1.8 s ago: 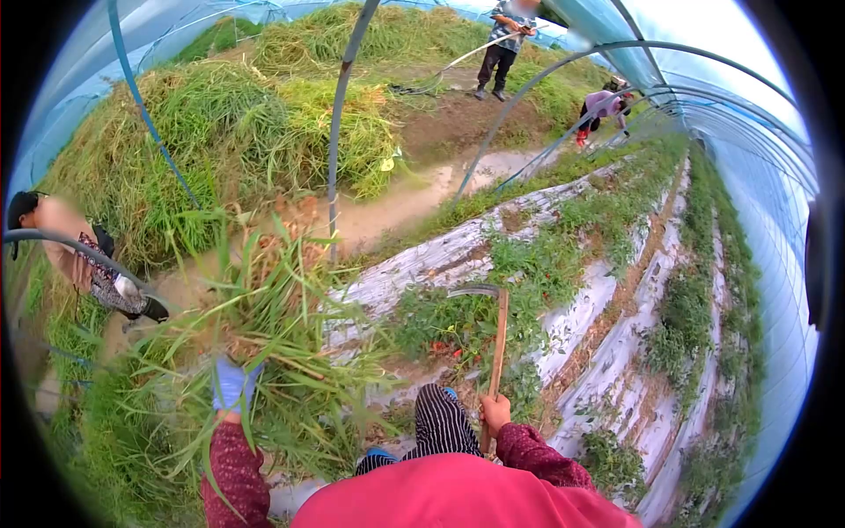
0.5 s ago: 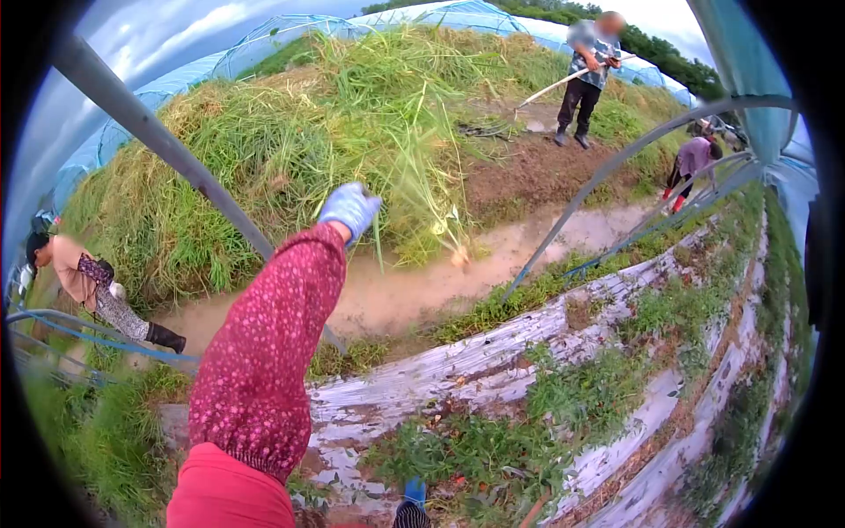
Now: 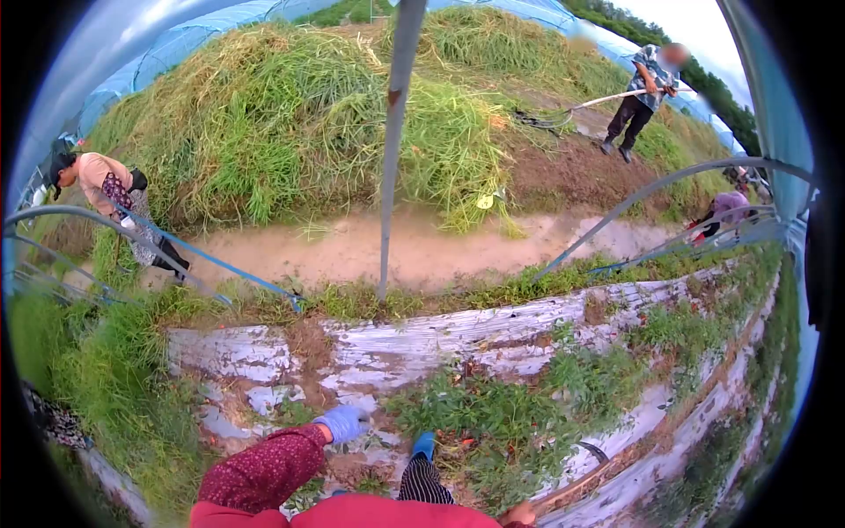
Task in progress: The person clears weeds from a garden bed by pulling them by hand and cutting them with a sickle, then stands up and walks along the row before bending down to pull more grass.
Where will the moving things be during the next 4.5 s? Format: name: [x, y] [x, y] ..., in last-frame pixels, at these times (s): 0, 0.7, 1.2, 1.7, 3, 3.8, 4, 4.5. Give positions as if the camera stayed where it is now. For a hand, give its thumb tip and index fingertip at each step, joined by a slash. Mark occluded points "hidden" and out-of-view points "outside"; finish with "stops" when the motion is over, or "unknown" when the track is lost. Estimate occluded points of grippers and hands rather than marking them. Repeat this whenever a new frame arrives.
sickle with wooden handle: [581, 483] [373, 393] [344, 392] [327, 419] [197, 465] [195, 473] [195, 485] outside
left hand: [369, 426]/[364, 421] outside outside outside outside outside outside outside
right hand: [522, 497]/[521, 502] [381, 443]/[384, 448] [401, 414]/[410, 408] [361, 436]/[372, 433] [242, 488]/[248, 488] [234, 491]/[238, 489] [230, 497]/[231, 494] outside

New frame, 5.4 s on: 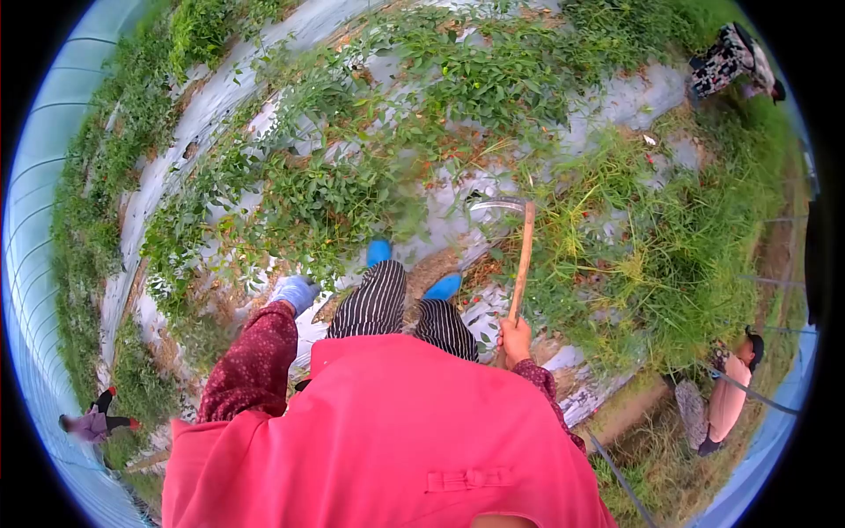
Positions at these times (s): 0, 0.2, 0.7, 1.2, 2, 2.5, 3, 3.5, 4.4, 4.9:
sickle with wooden handle: [524, 257] [537, 261] [525, 223] [504, 206] [493, 189] [494, 191] [493, 189] stops
handful of long green grass: hidden hidden hidden hidden [331, 86] [326, 93] [321, 92] [367, 71] [229, 147] [284, 148]
left hand: [315, 285]/[309, 284] [325, 287]/[320, 289] [337, 248]/[329, 251] [373, 106]/[369, 107] [361, 122]/[361, 110] [352, 127]/[347, 126] [366, 137]/[364, 135] [363, 106]/[362, 109] [260, 149]/[254, 153] [332, 135]/[329, 140]
right hand: [502, 316]/[503, 320] [516, 314]/[517, 317] [514, 275]/[515, 278] [511, 245]/[514, 248] [496, 214]/[502, 215] [497, 212]/[506, 220] [493, 210]/[508, 221] [505, 217]/[508, 222] stops

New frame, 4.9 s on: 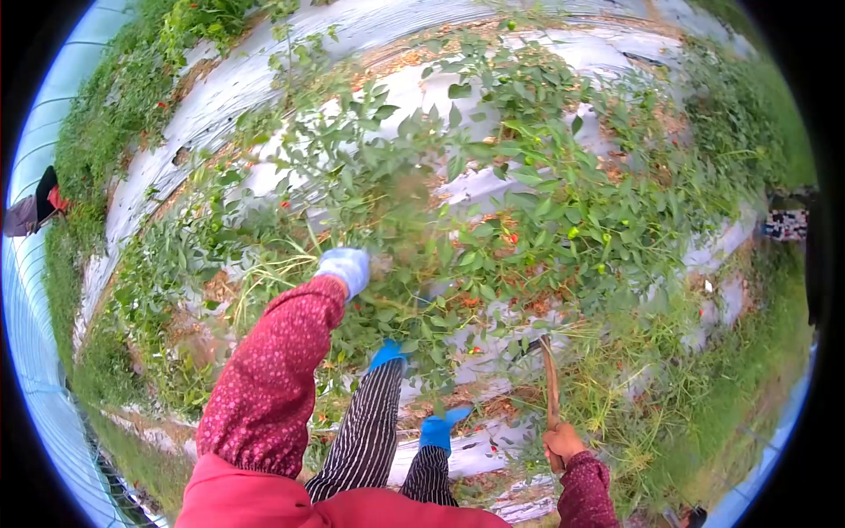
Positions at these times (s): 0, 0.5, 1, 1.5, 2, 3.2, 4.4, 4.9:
sickle with wooden handle: [551, 380] [552, 396] [552, 499] outside outside outside [529, 526] outside
handful of long green grass: [284, 271] [328, 316] [309, 431] [378, 389] [379, 407] [377, 418] [350, 493] [384, 438]
left hand: [362, 266]/[356, 267] [344, 368]/[339, 357] [335, 460]/[317, 447] [362, 424]/[346, 408] [362, 447]/[357, 422] [356, 452]/[353, 436] [352, 508]/[343, 493] [374, 465]/[366, 450]
right hand: [546, 432]/[547, 438] [525, 440]/[524, 437] outside/[513, 521] outside outside outside outside outside

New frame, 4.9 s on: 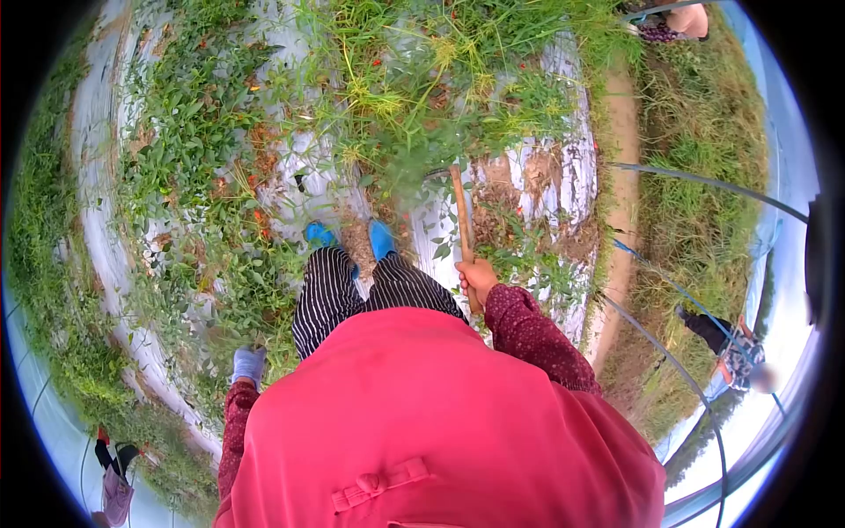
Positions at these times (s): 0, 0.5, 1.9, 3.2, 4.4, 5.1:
sickle with wooden handle: [462, 215] [491, 203] [438, 112] [438, 107] [417, 163] [428, 144]
handful of long green grass: [238, 330] [212, 265] [466, 116] [486, 128] [420, 135] [383, 89]
left hand: [262, 344]/[260, 343] [219, 279]/[218, 277] [474, 123]/[470, 122] [494, 108]/[488, 115] [417, 122]/[423, 117] [382, 92]/[379, 90]
right hand: [456, 261]/[461, 267] [466, 236]/[466, 241] [449, 178]/[443, 179] [455, 171]/[443, 166] [425, 181]/[424, 187] [432, 190]/[430, 197]

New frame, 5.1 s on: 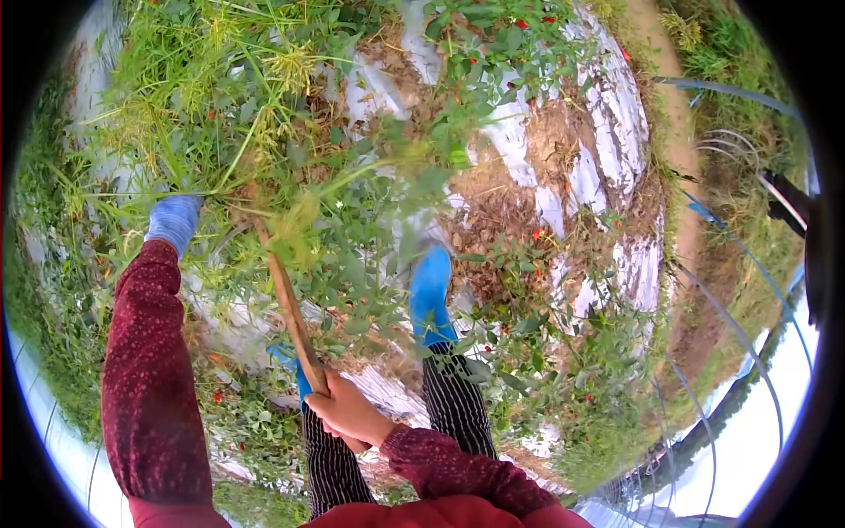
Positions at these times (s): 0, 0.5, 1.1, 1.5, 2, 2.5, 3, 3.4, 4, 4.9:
sickle with wooden handle: [280, 277] [344, 260] [279, 283] [294, 246] [340, 254] [342, 224] [342, 197] [351, 182] [318, 222] [248, 301]
handful of long green grass: [191, 195] [221, 215] [217, 235] [226, 251] [201, 267] [204, 247] [253, 217] [235, 233] [101, 281] [182, 377]
left hand: [190, 205]/[189, 200] [218, 222]/[215, 222] [232, 229]/[236, 236] [223, 246]/[226, 246] [202, 282]/[194, 275] [273, 253]/[279, 245] [333, 176]/[328, 170] [311, 223]/[306, 221] [119, 312]/[114, 310] [213, 411]/[213, 407]
right hand: [310, 394]/[319, 389] [371, 404]/[369, 404] [339, 357]/[347, 372] [339, 374]/[345, 386] [384, 362]/[392, 367] [344, 353]/[347, 359] [330, 346]/[331, 351] [328, 334]/[328, 336] [316, 345]/[320, 349] [283, 386]/[289, 395]

